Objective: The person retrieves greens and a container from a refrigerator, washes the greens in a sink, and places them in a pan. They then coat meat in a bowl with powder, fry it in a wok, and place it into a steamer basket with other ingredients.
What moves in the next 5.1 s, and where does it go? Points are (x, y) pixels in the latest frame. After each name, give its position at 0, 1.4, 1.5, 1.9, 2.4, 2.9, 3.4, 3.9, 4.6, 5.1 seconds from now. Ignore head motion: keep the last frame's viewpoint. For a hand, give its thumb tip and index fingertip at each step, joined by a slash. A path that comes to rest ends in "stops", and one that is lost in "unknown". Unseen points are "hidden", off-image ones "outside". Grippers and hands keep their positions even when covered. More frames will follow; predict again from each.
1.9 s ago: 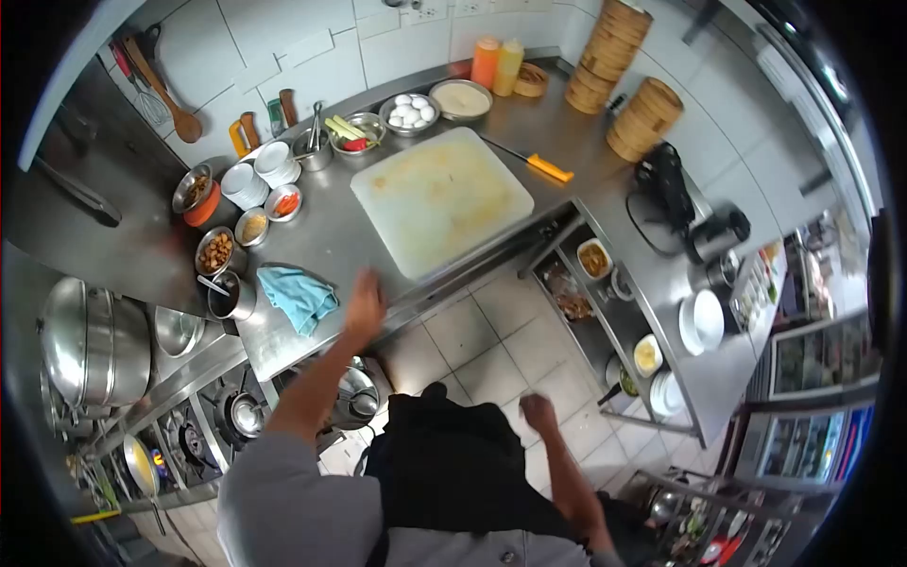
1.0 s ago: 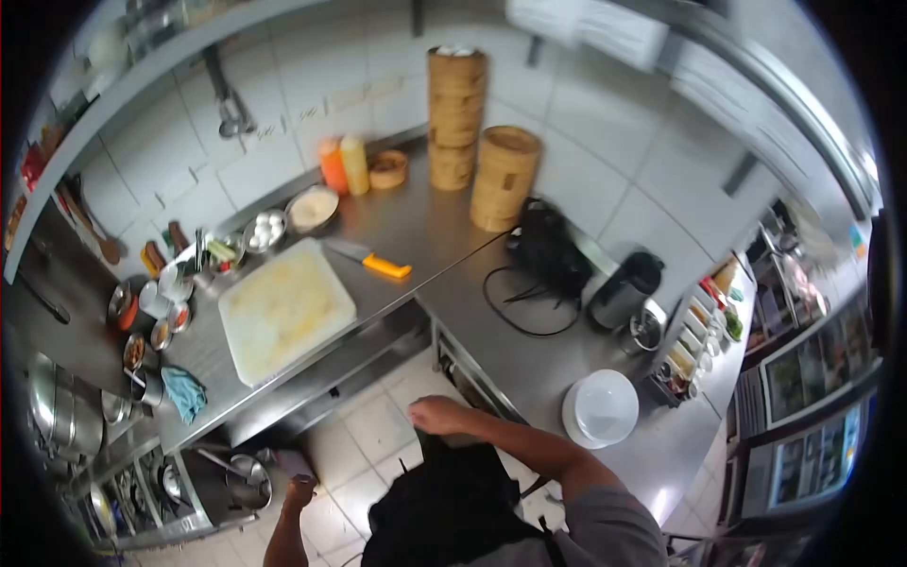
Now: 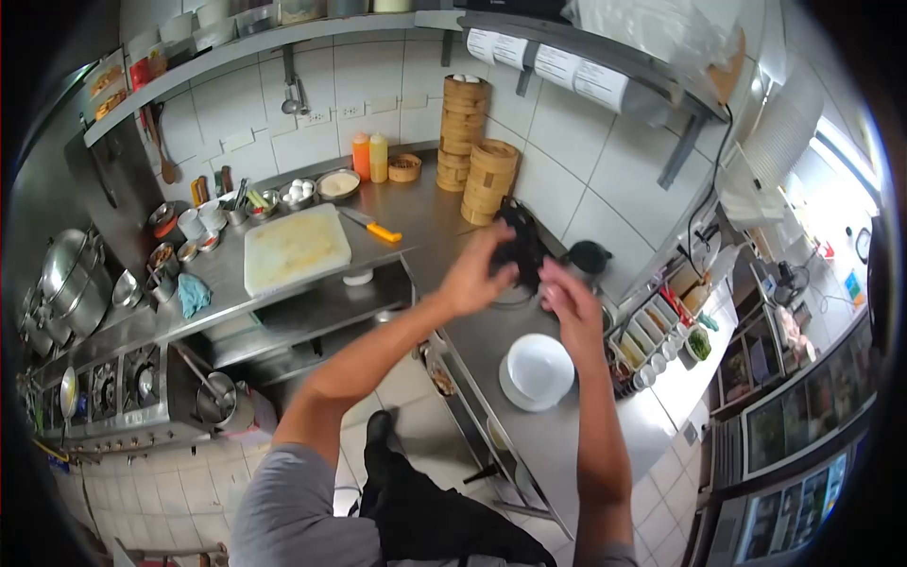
glass chiller door: (791, 522) (791, 522) (791, 522) (791, 522) (791, 522) (791, 522) (791, 522) (811, 503) hidden hidden
left hand: (517, 285)/(515, 249) (557, 67)/(565, 77) (557, 68)/(562, 78) (559, 176)/(571, 172) (549, 525)/(549, 514) (702, 497)/(714, 471) (793, 502)/(799, 490) (825, 466)/(826, 459) unknown
right hand: (565, 308)/(560, 293) (620, 103)/(609, 119) (627, 97)/(617, 115) (579, 380)/(577, 376) (621, 559)/(620, 559) outside (735, 524)/(731, 524) (737, 549)/(735, 548) outside (786, 539)/(784, 541)

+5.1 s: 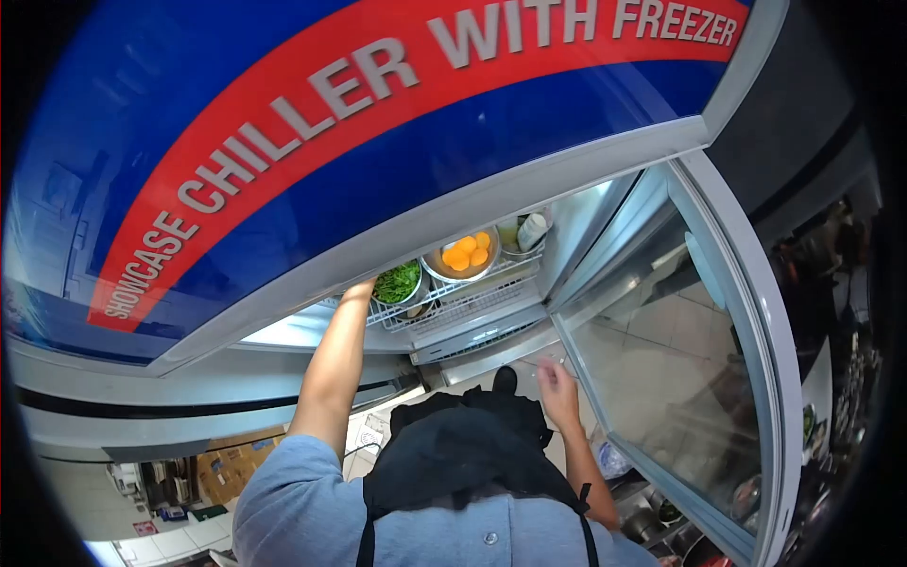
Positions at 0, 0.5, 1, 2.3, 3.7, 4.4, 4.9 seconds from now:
green bok choy: hidden hidden (355, 361) (72, 395) hidden hidden hidden
glass chiller door: (680, 354) (680, 354) (680, 354) (650, 418) (424, 324) stops
freezer door with blue mountain sign: (368, 128) (368, 128) (368, 128) (118, 40) hidden hidden hidden
left hand: (397, 232)/(383, 223) (399, 271)/(390, 260) (377, 380)/(381, 371) (121, 403)/(116, 381) unknown
right hand: (543, 377)/(544, 370) (498, 168)/(496, 159) (497, 149)/(496, 140) (790, 487)/(845, 431) unknown

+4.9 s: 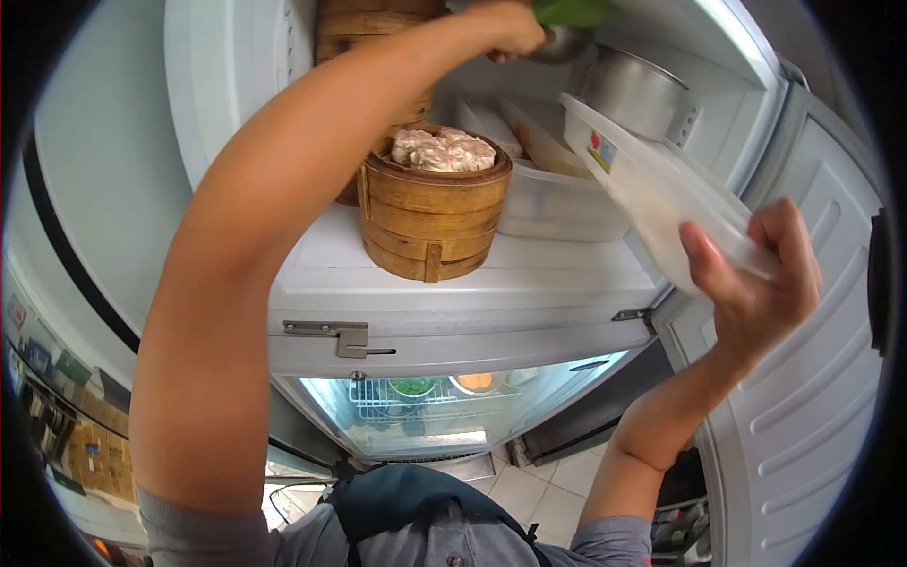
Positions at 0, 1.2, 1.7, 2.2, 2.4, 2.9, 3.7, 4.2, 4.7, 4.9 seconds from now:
green bok choy: (567, 13) (709, 143) (685, 451) outside outside hidden hidden hidden hidden hidden
clear rectangular plastic container: (666, 206) (634, 539) hidden hidden hidden hidden hidden hidden hidden hidden
translucent plastic container lid: (677, 184) (653, 534) hidden hidden hidden hidden hidden hidden hidden hidden
freezer door with blue mountain sign: (801, 354) (801, 354) (788, 393) hidden hidden hidden hidden hidden hidden hidden
left hand: (551, 48)/(520, 52) (735, 228)/(709, 202) (709, 471)/(716, 465) outside unknown
right hand: (695, 220)/(757, 247) outside unknown

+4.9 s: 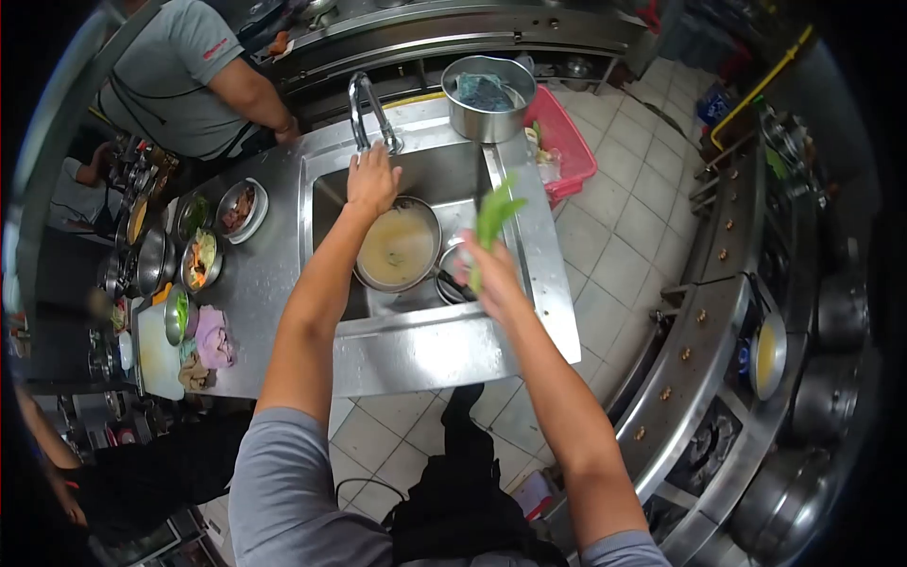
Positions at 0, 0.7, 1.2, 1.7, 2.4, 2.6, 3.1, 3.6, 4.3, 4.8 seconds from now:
green bok choy: (489, 227) (442, 220) (773, 334) (773, 350) (766, 359) stops
left hand: (398, 166)/(385, 145) (371, 202)/(378, 207) (552, 312)/(546, 310) (719, 386)/(709, 385) outside outside stops
right hand: (474, 232)/(465, 240) (455, 232)/(457, 238) (777, 347)/(778, 348) (779, 393)/(784, 397) outside outside outside outside outside outside

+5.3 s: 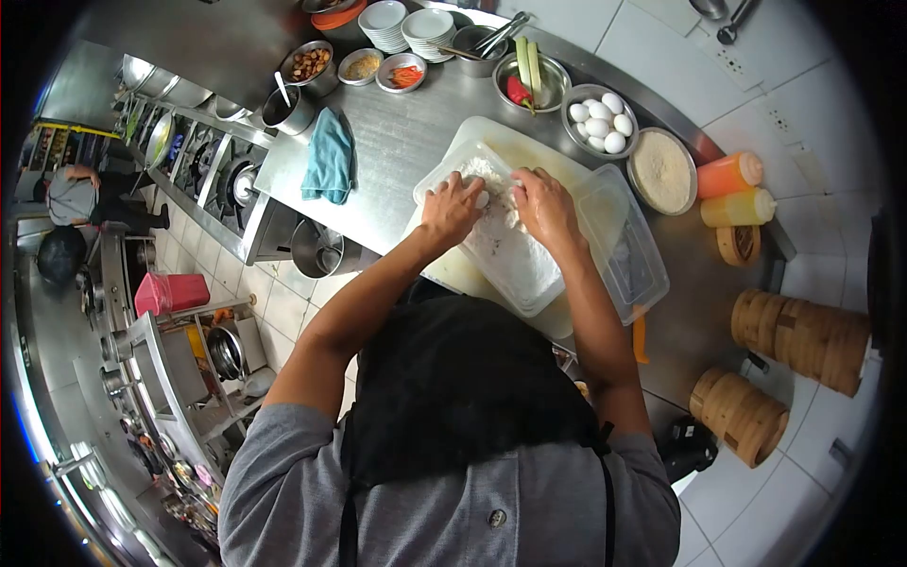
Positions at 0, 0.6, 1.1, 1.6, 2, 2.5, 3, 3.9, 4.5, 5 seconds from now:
handful of flour-coated meat pieces: (486, 196) (457, 186) (463, 198) (232, 277) (132, 384) (146, 433) (125, 387) (131, 381) (118, 359) (127, 181)
left hand: (480, 210)/(473, 185) (473, 172)/(480, 171) (479, 200)/(473, 172) (292, 231)/(304, 227) (155, 359)/(155, 354) (163, 435)/(165, 433) (140, 386)/(141, 383) (143, 391)/(147, 389) (136, 393)/(139, 390) (147, 400)/(150, 400)
right hand: (518, 191)/(520, 188) (522, 245)/(528, 225) (485, 252)/(484, 234) (307, 245)/(305, 224) (159, 372)/(146, 364) (136, 385)/(130, 382) (140, 388)/(144, 387) (149, 381)/(151, 381) (139, 357)/(138, 355) (137, 175)/(138, 166)

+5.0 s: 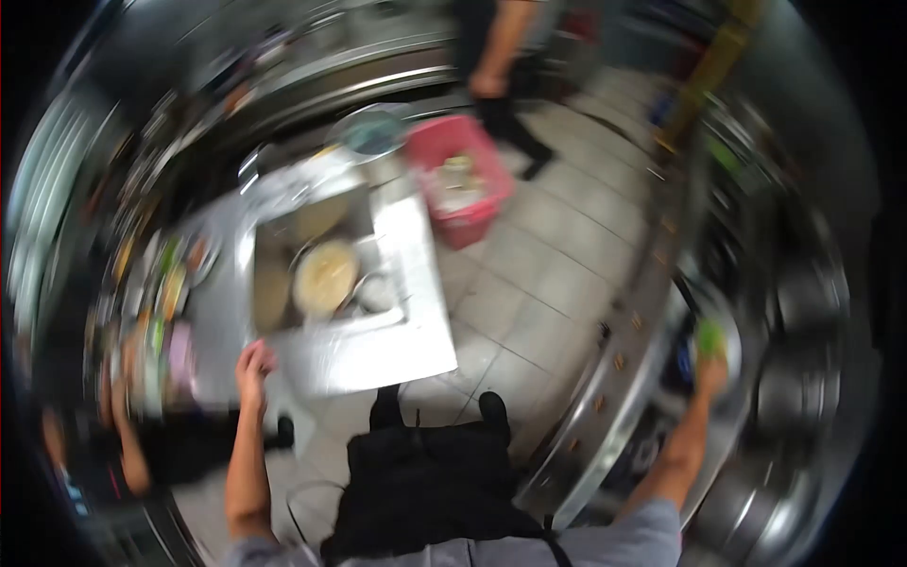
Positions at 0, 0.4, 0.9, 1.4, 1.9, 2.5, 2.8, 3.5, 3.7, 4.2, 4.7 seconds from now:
clear rectangular plastic container: outside outside outside outside outside outside outside outside outside (165, 566) (146, 544)
translucent plastic container lid: outside outside outside outside outside outside outside outside outside outside (139, 544)

